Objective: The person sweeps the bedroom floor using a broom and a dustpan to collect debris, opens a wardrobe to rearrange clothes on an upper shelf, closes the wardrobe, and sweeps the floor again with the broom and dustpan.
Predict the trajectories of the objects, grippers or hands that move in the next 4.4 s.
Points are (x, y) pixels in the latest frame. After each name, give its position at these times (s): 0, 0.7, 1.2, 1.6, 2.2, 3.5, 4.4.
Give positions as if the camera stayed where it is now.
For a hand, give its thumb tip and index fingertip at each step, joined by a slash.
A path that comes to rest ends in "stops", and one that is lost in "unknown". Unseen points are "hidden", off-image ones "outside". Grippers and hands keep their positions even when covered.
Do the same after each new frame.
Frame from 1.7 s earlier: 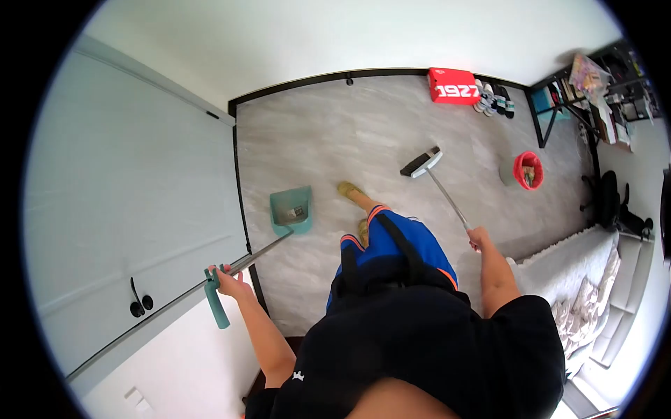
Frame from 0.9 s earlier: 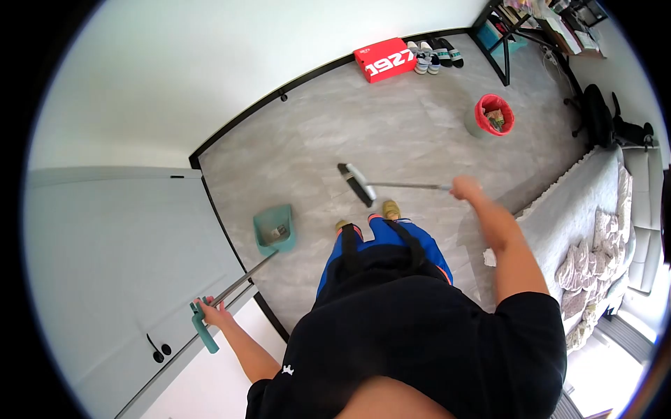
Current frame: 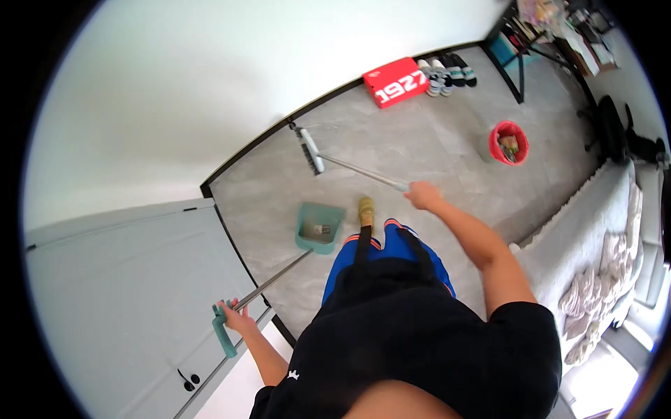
long-handled teal dustpan: (319, 227) (281, 203) (309, 210) (340, 226) (301, 276) (266, 293) (296, 273)
white broom with black bristles: (310, 151) (278, 133) (343, 112) (401, 152) (403, 210) (326, 233) (365, 257)
left hand: (219, 302)/(224, 302) (238, 284)/(246, 285) (239, 283)/(245, 285) (241, 284)/(244, 282) (252, 284)/(245, 278) (249, 307)/(243, 292) (266, 286)/(262, 282)
right hand: (407, 195)/(416, 193) (348, 140)/(357, 139) (397, 160)/(404, 166) (452, 223)/(456, 234) (448, 256)/(453, 233) (389, 311)/(392, 294) (460, 283)/(469, 276)

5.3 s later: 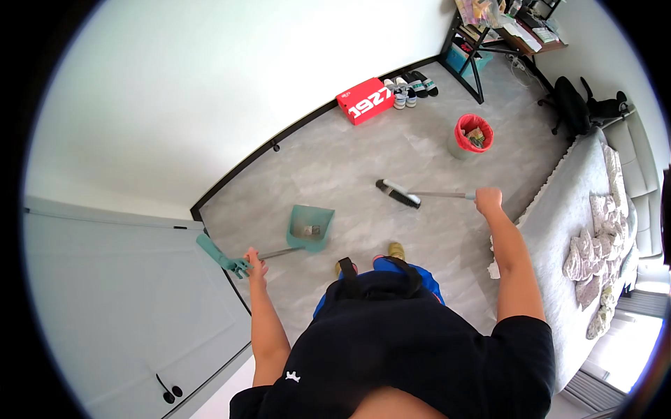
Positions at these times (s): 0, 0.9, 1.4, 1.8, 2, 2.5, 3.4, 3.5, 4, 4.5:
long-handled teal dustpan: (310, 227) (299, 226) (305, 220) (323, 205) (326, 201) (331, 202) (338, 188) (342, 184) (369, 160) (383, 154)
white broom with black bristles: (399, 194) (390, 172) (416, 162) (457, 166) (445, 161) (406, 147) (395, 141) (402, 146) (431, 139) (415, 158)
left hand: (252, 249)/(255, 252) (254, 249)/(257, 253) (253, 251)/(256, 255) (258, 244)/(261, 248) (261, 242)/(264, 245) (269, 230)/(270, 236) (281, 215)/(279, 219) (286, 206)/(284, 211) (331, 160)/(325, 166) (352, 145)/(342, 153)
right hand: (478, 200)/(481, 199) (442, 226)/(443, 224) (457, 235)/(458, 238) (457, 205)/(459, 207) (427, 205)/(427, 205) (422, 192)/(424, 191) (470, 186)/(469, 180) (478, 194)/(479, 190) (478, 214)/(478, 219) (456, 228)/(462, 232)

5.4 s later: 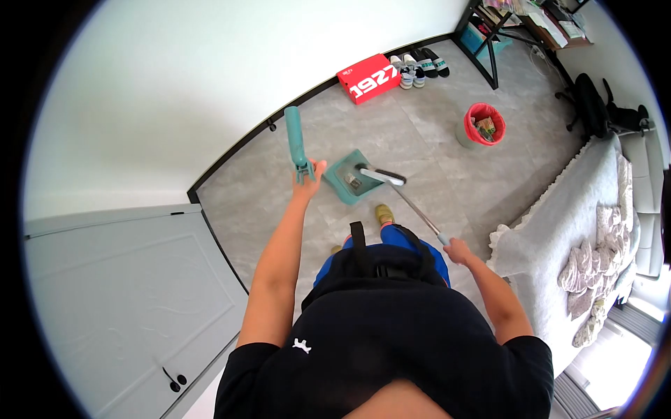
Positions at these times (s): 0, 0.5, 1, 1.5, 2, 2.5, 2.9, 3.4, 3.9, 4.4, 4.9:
long-handled teal dustpan: (352, 178) (338, 189) (324, 209) (308, 224) (306, 225) (311, 221) (312, 220) (317, 219) (319, 217) (319, 216) (297, 229)
white broom with black bristles: (382, 175) (401, 163) (353, 196) (352, 204) (358, 193) (380, 189) (378, 186) (404, 168) (368, 183) (341, 203) (310, 139)
left hand: (324, 164)/(316, 171) (308, 179)/(301, 186) (298, 202)/(293, 206) (281, 216)/(277, 221) (280, 222)/(276, 226) (280, 218)/(276, 226) (281, 219)/(277, 225) (281, 218)/(277, 225) (281, 218)/(278, 224) (279, 222)/(276, 228) (260, 263)/(261, 268)
right hand: (446, 246)/(451, 248) (447, 243)/(453, 245) (434, 262)/(438, 265) (415, 263)/(425, 263) (435, 262)/(440, 266) (433, 257)/(435, 264) (432, 255)/(433, 262) (435, 235)/(437, 242) (415, 251)/(424, 253) (432, 254)/(435, 260) (371, 176)/(380, 183)

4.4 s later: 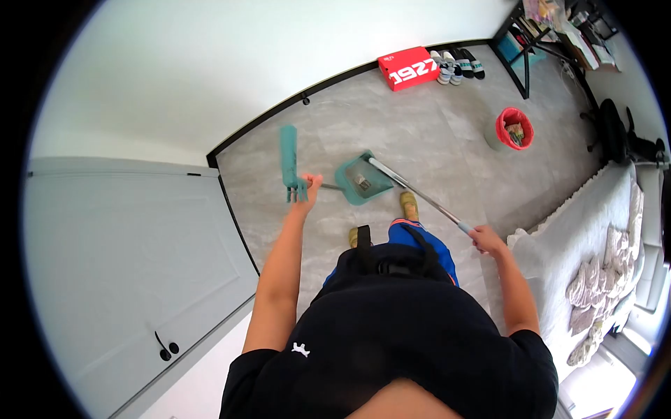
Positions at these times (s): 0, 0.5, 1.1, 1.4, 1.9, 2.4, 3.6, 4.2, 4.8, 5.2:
long-handled teal dustpan: (363, 178) (339, 187) (303, 219) (298, 235) (313, 254) (315, 263) (452, 224) (594, 152) (590, 123) (598, 127)
white broom with black bristles: (385, 171) (361, 105) (345, 148) (349, 191) (383, 191) (353, 238) (493, 263) (516, 239) (507, 227) (509, 235)
left hand: (320, 178)/(315, 185) (293, 218)/(292, 225) (258, 260)/(260, 265) (252, 267)/(255, 272) (264, 272)/(265, 276) (268, 268)/(267, 271) (403, 184)/(391, 185) (598, 138)/(603, 138) (567, 200)/(571, 207) (565, 216)/(567, 217)
right hand: (469, 233)/(471, 240) (417, 149)/(424, 158) (426, 195)/(428, 190) (436, 258)/(437, 260) (441, 271)/(444, 276) (410, 301)/(413, 302) (460, 326)/(460, 330) (466, 313)/(467, 315) (450, 294)/(446, 295) (452, 296)/(448, 295)

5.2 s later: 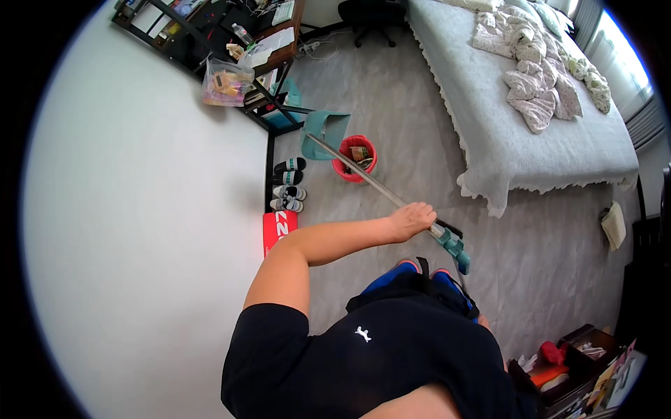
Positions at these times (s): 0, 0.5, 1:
long-handled teal dustpan: (324, 135) (334, 140) (286, 241)
white broom with black bristles: (448, 229) (443, 227) (434, 248)
left hand: (424, 223)/(426, 220) (428, 203)/(436, 200) (330, 214)/(329, 212)
right hand: (475, 319)/(474, 318) (481, 314)/(481, 310) (495, 276)/(487, 269)

